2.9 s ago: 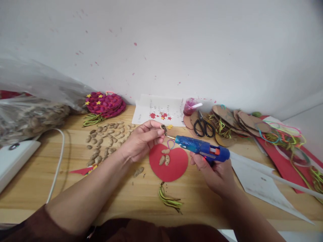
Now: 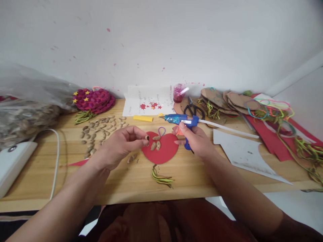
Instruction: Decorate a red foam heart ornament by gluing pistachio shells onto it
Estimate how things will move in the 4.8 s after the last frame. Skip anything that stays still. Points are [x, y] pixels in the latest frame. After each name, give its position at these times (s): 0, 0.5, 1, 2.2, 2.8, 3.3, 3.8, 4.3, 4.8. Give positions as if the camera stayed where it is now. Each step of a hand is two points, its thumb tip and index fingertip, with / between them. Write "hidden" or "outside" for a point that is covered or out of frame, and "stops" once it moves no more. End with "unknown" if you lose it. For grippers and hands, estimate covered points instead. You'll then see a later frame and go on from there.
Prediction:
blue hot glue gun: [184, 122] [198, 139] [203, 148] [202, 154] stops
red foam heart ornament with tassel: [160, 148] [163, 154] [161, 157] [165, 153] stops
pistachio shell: [147, 138] [157, 133] [150, 141] hidden hidden [171, 155] stops
left hand: [152, 143]/[146, 139] [162, 139]/[155, 134] [154, 146]/[147, 141] [166, 158]/[168, 156] [167, 157]/[168, 155] [167, 157]/[165, 156] stops
right hand: [179, 122]/[175, 130] [196, 134]/[188, 140] [204, 145]/[191, 154] [204, 152]/[190, 154] [205, 153]/[191, 157] [203, 153]/[192, 160] [200, 154]/[190, 157] [199, 154]/[189, 157] [201, 152]/[190, 160]

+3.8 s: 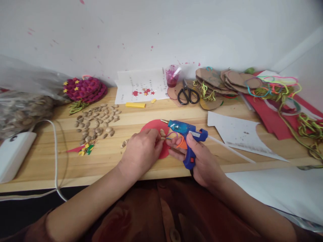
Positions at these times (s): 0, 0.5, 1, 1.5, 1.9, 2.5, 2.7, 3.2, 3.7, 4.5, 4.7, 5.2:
blue hot glue gun: [188, 134] [188, 134] [189, 134] [189, 133] [187, 134] [186, 133] [186, 133] [187, 133] [189, 132] [189, 132] [196, 135] [200, 132]
red foam heart ornament with tassel: [157, 136] [157, 136] [157, 136] [157, 136] [157, 136] [157, 136] [157, 136] [157, 136] [157, 136] [157, 136] [157, 136] [163, 147]
left hand: [159, 140]/[157, 140] [159, 140]/[158, 140] [156, 138]/[158, 138] [154, 142]/[157, 141] [158, 140]/[158, 141] [160, 139]/[157, 144] [160, 139]/[157, 145] [160, 139]/[158, 144] [150, 146]/[168, 141] [156, 148]/[168, 142] [143, 139]/[152, 129] [144, 146]/[149, 135]
right hand: [188, 132]/[180, 138] [187, 133]/[179, 138] [189, 131]/[180, 140] [189, 131]/[181, 140] [186, 132]/[180, 139] [185, 132]/[179, 139] [184, 132]/[179, 140] [184, 133]/[179, 138] [188, 132]/[180, 139] [188, 132]/[180, 138] [194, 135]/[187, 143] [196, 132]/[188, 139]

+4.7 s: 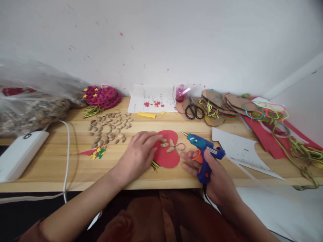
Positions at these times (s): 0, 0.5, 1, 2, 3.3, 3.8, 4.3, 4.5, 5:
blue hot glue gun: [205, 149] [209, 146] [200, 130] [215, 139] [211, 135] stops
red foam heart ornament with tassel: [166, 149] [171, 157] [171, 150] [176, 149] [174, 146] stops
small white paper scrap: hidden hidden hidden hidden hidden hidden [85, 156] [87, 175] [106, 149]
red triangular foam scrap: [87, 153] [87, 153] [87, 153] [80, 154] [91, 166] [87, 174] [87, 174] [87, 174] hidden
left hand: [155, 148]/[164, 139] [155, 155]/[160, 145] [155, 152]/[160, 143] [90, 151]/[91, 151] [95, 147]/[98, 146] [93, 149]/[87, 152] [87, 154]/[82, 156] [87, 174]/[84, 177] [107, 149]/[102, 150]
right hand: [205, 148]/[196, 155] [206, 146]/[197, 152] [197, 128]/[193, 137] [212, 137]/[204, 145] [209, 133]/[201, 142] unknown

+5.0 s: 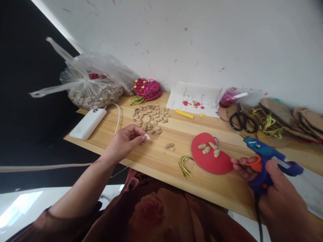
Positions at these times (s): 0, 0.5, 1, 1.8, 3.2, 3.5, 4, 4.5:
small white paper scrap: [147, 136] [150, 137] [186, 122] [196, 123] hidden [199, 125] [200, 125] hidden
left hand: [149, 136]/[144, 136] [152, 136]/[153, 133] [185, 121]/[190, 119] [194, 121]/[199, 120] [196, 121]/[198, 124] stops

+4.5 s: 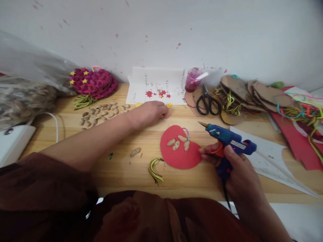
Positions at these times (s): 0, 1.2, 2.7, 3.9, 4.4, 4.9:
blue hot glue gun: [229, 141] [229, 143] [225, 148] [227, 154] [211, 131] [197, 112]
red foam heart ornament with tassel: [180, 148] [180, 148] [180, 148] [179, 149] [172, 146] [165, 144]
small white paper scrap: hidden [139, 132] [90, 153] stops
left hand: [161, 115]/[163, 119] [140, 130]/[138, 128] [89, 142]/[103, 139] [149, 154]/[159, 142] [150, 166]/[158, 157] [150, 165]/[158, 162]
right hand: [225, 145]/[214, 148] [223, 145]/[214, 148] [212, 152]/[208, 151] [217, 157]/[209, 154] [206, 131]/[199, 132] [192, 111]/[186, 117]

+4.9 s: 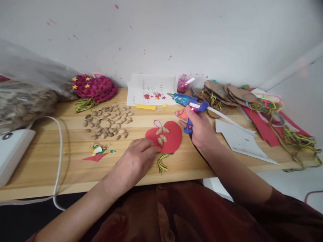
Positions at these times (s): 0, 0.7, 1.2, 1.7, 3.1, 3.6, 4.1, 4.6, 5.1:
blue hot glue gun: [190, 106] [199, 112] [189, 118] [188, 119] [187, 120] [189, 120] stops
left hand: [155, 154]/[161, 151] [161, 140]/[169, 131] [158, 136]/[167, 131] [162, 147]/[165, 131] [168, 145]/[167, 132] [155, 142]/[157, 135] [158, 140]/[164, 136] [158, 136]/[164, 132] [159, 143]/[161, 131]
right hand: [186, 105]/[182, 112] [193, 116]/[190, 115] [184, 123]/[181, 128] [184, 124]/[180, 129] [183, 123]/[178, 126] [184, 122]/[180, 127] stops

